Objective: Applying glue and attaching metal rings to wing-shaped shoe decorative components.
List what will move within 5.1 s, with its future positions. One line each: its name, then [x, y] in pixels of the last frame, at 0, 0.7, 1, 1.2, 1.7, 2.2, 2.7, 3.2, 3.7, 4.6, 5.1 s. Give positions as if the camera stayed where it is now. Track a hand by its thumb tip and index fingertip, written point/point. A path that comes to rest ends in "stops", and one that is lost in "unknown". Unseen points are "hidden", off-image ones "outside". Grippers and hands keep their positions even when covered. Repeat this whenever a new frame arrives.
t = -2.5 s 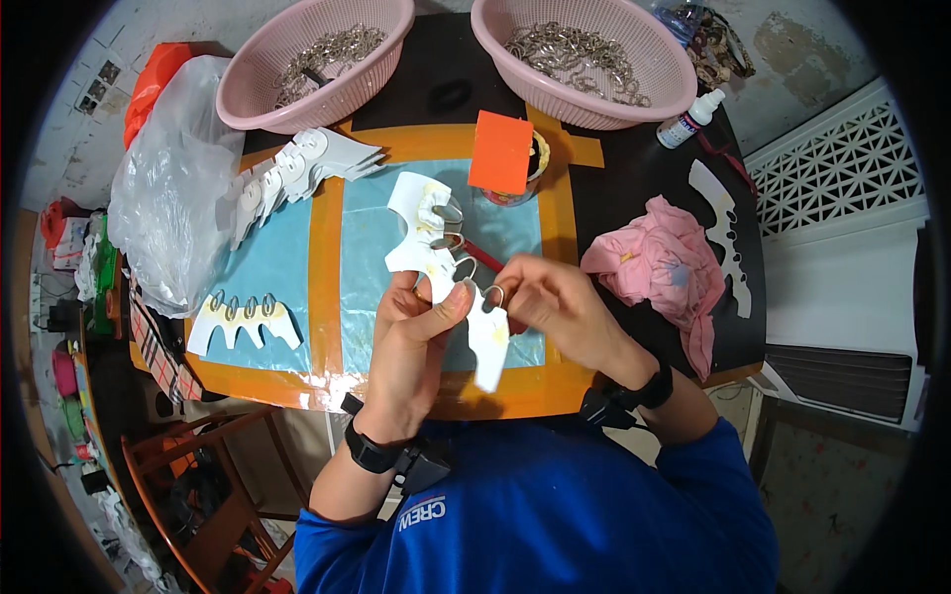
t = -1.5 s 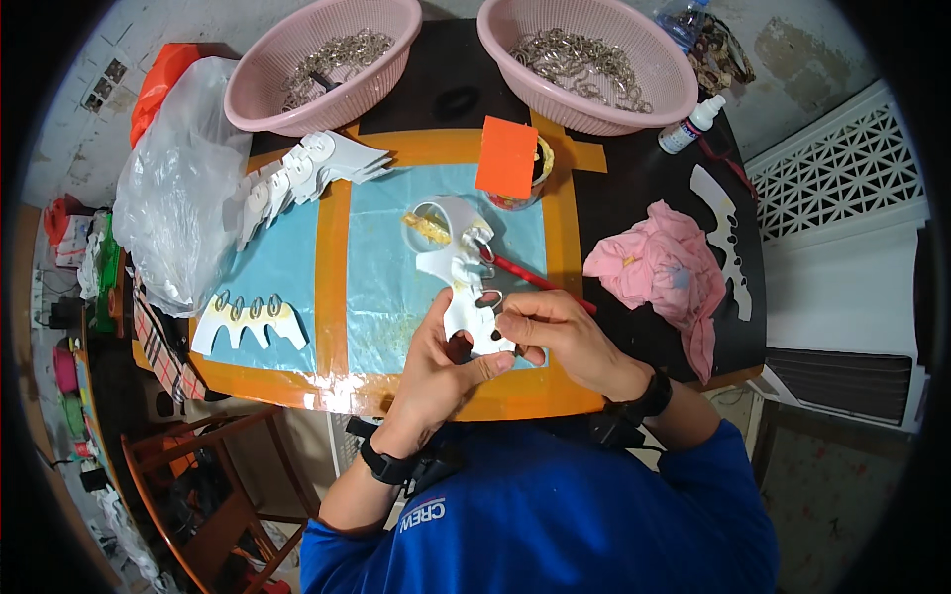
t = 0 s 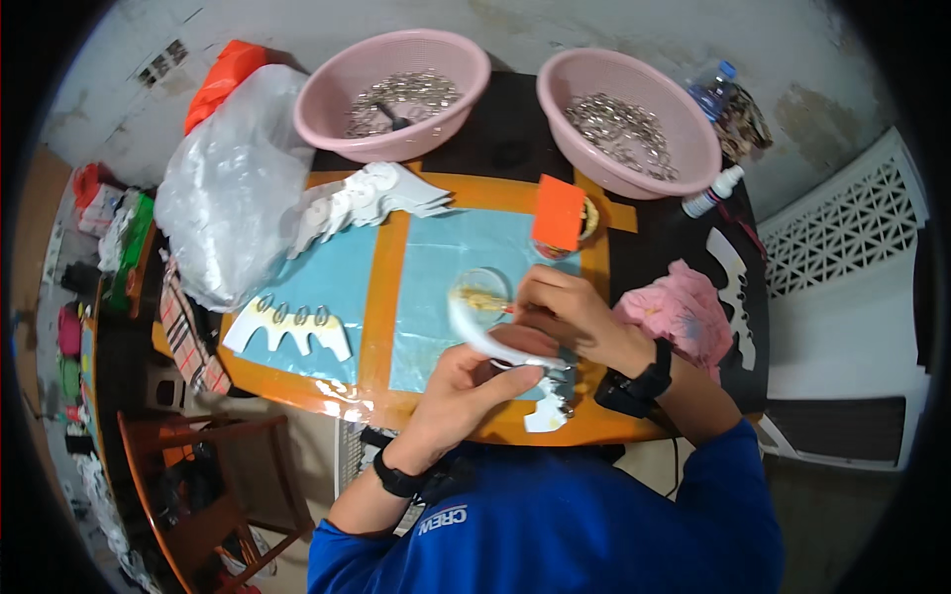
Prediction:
white wing-shaped piece with metal rings: [513, 356] [490, 338] [497, 336] [504, 340] [515, 343] [528, 331] [529, 331] [629, 333] [727, 287] stops
white wing-shaped piece with metal rings: [288, 324] [288, 324] [288, 324] [288, 324] [288, 324] [288, 324] [288, 324] [288, 324] [288, 324] [297, 319] [349, 348]
left hand: [534, 373]/[545, 347] [471, 327]/[483, 307] [477, 319]/[493, 300] [486, 314]/[501, 301] [504, 292]/[512, 288] [557, 351]/[527, 299] [547, 329]/[530, 281] [599, 420]/[607, 308] [494, 451]/[517, 397] [256, 314]/[256, 307] [300, 357]/[296, 346]
right hand: [520, 323]/[522, 308] [525, 323]/[519, 296] [529, 346]/[536, 331] [528, 352]/[536, 349] [535, 352]/[541, 355] [556, 333]/[558, 349] [565, 325]/[551, 342] [673, 326]/[661, 325] [758, 307]/[759, 301] [386, 350]/[378, 345] [451, 353]/[452, 351]

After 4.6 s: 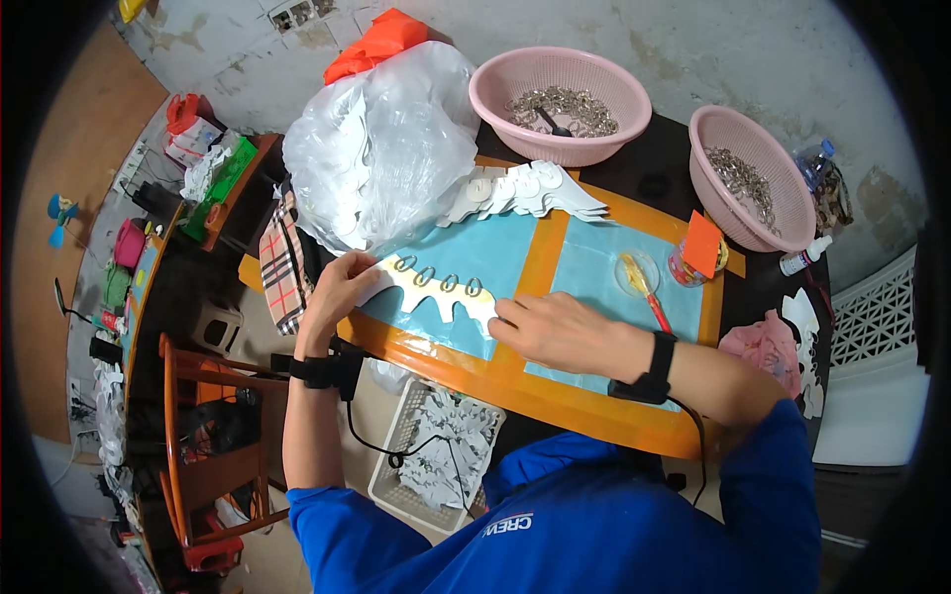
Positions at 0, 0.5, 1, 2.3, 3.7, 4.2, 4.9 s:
white wing-shaped piece with metal rings: [432, 288] [492, 325] [573, 360] [574, 361] [626, 373] stops
red-handled glue brush: [654, 303] [654, 303] [661, 325] [667, 309] stops
left hand: [376, 274]/[375, 268] [423, 326]/[420, 314] [503, 372]/[501, 361] [536, 364]/[535, 319] [586, 383]/[583, 334] [596, 381]/[579, 329] [598, 382]/[569, 321]
right hand: [522, 336]/[519, 330] [588, 351]/[591, 348] [679, 379]/[678, 345] [566, 346]/[559, 333] [617, 365]/[612, 351] stops

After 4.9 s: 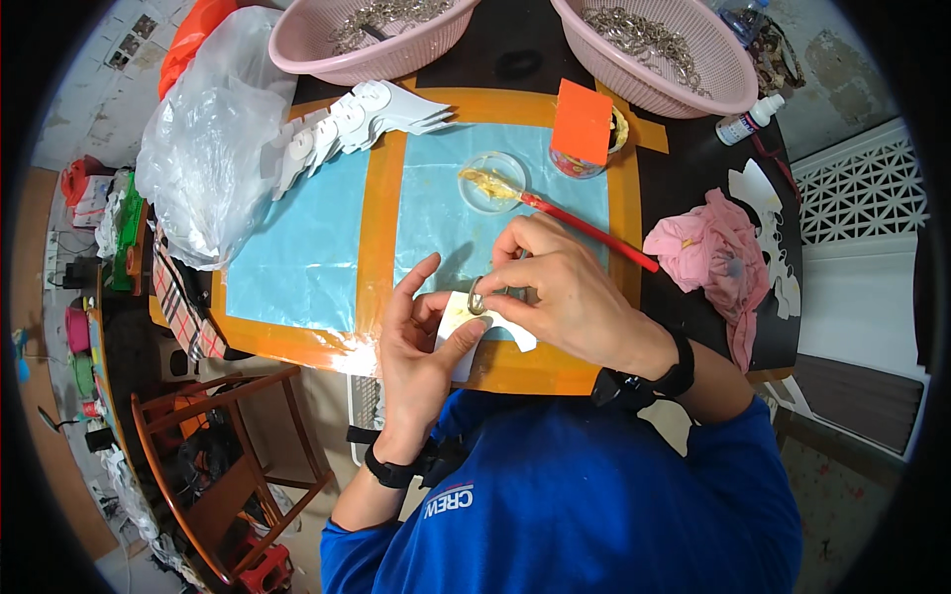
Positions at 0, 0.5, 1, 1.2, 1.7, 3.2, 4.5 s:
left hand: [485, 326]/[435, 258] [463, 337]/[461, 265] [472, 341]/[461, 263] [473, 338]/[466, 269] [477, 338]/[473, 288] [476, 335]/[475, 325] [474, 341]/[485, 328]
right hand: [494, 302]/[489, 288] [489, 316]/[495, 311] [495, 321]/[496, 316] [497, 323]/[500, 317] [502, 342]/[499, 332] [506, 330]/[500, 323] [501, 320]/[498, 311]

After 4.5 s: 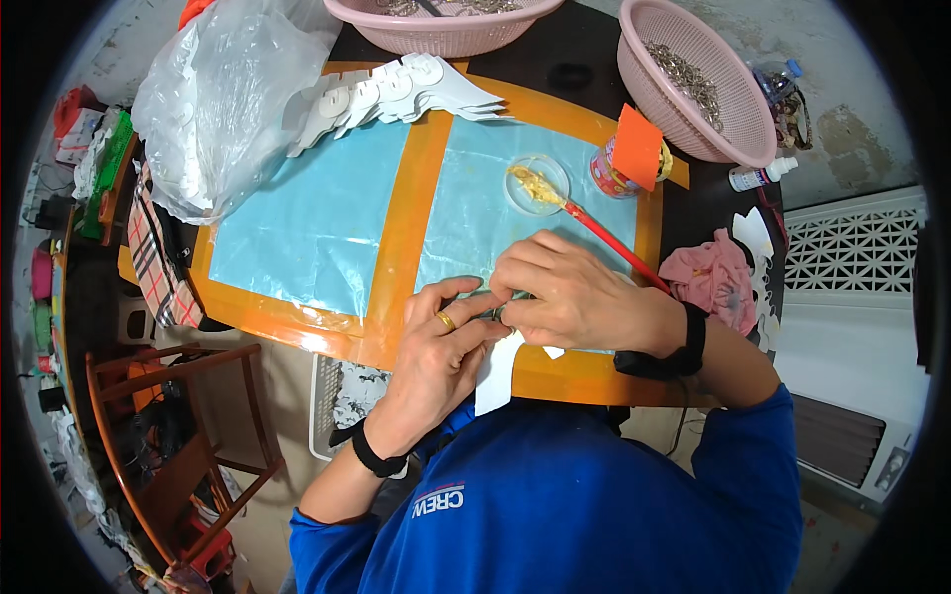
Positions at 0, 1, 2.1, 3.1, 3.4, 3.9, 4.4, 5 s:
white wing-shaped piece with metal rings: [532, 336] [537, 336] [532, 329] [541, 329] [537, 325] [539, 318] [536, 318] [543, 315]
left hand: [487, 342]/[504, 330] [482, 341]/[508, 324] [482, 344]/[501, 327] [479, 349]/[513, 322] [486, 338]/[489, 302] [489, 335]/[496, 299] [483, 329]/[499, 301] [481, 337]/[492, 310]
right hand: [522, 323]/[523, 313] [529, 327]/[530, 319] [535, 330]/[540, 330] [548, 333]/[522, 309] [535, 331]/[512, 310] [520, 339]/[524, 324] [527, 341]/[522, 323] [531, 330]/[512, 297]

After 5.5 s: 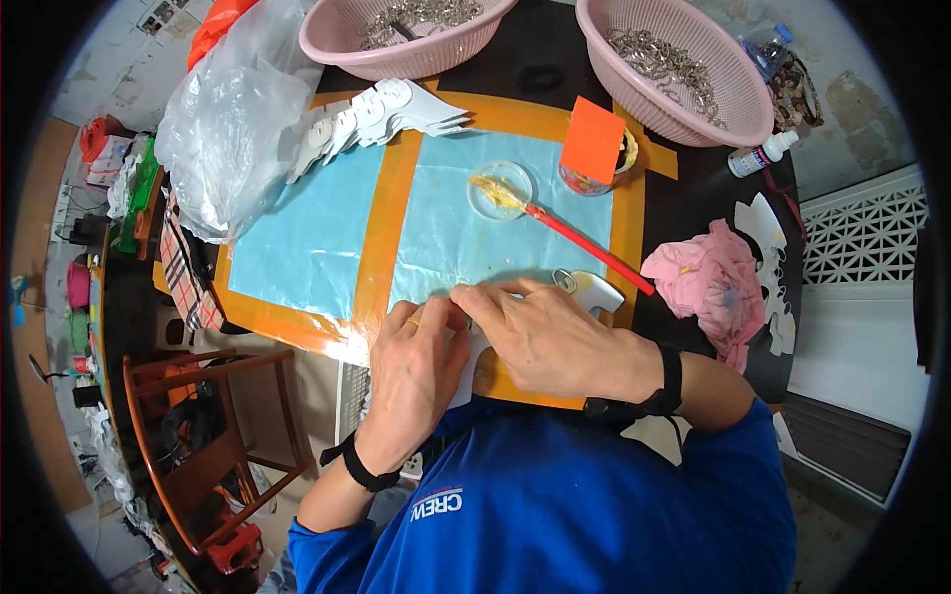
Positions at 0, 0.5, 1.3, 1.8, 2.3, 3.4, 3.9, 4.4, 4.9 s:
left hand: [462, 341]/[453, 321] [466, 345]/[448, 338] [425, 337]/[407, 313] [455, 327]/[462, 313] [455, 336]/[478, 328] [422, 331]/[450, 299] [431, 336]/[458, 326] [434, 334]/[456, 321] [431, 341]/[457, 329]
right hand: [491, 338]/[469, 301] [485, 338]/[487, 326] [481, 358]/[487, 349] [494, 357]/[484, 339] [504, 339]/[485, 303] [496, 359]/[483, 326] stops

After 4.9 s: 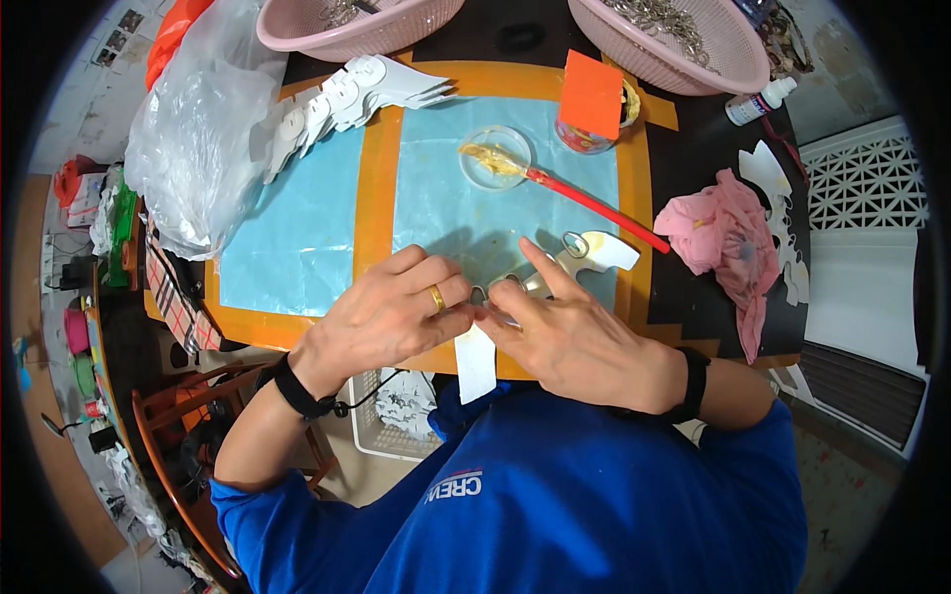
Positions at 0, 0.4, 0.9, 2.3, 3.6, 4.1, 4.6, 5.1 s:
left hand: [440, 328]/[466, 312] [436, 327]/[465, 311] [436, 335]/[470, 289] [467, 335]/[476, 314] [468, 356]/[474, 320] [489, 362]/[475, 326] stops
right hand: [513, 333]/[492, 312] [512, 334]/[503, 312] [512, 333]/[505, 312] [506, 315]/[512, 310] [513, 338]/[510, 322] [541, 354]/[512, 331] [538, 344]/[511, 313] [551, 348]/[526, 318]

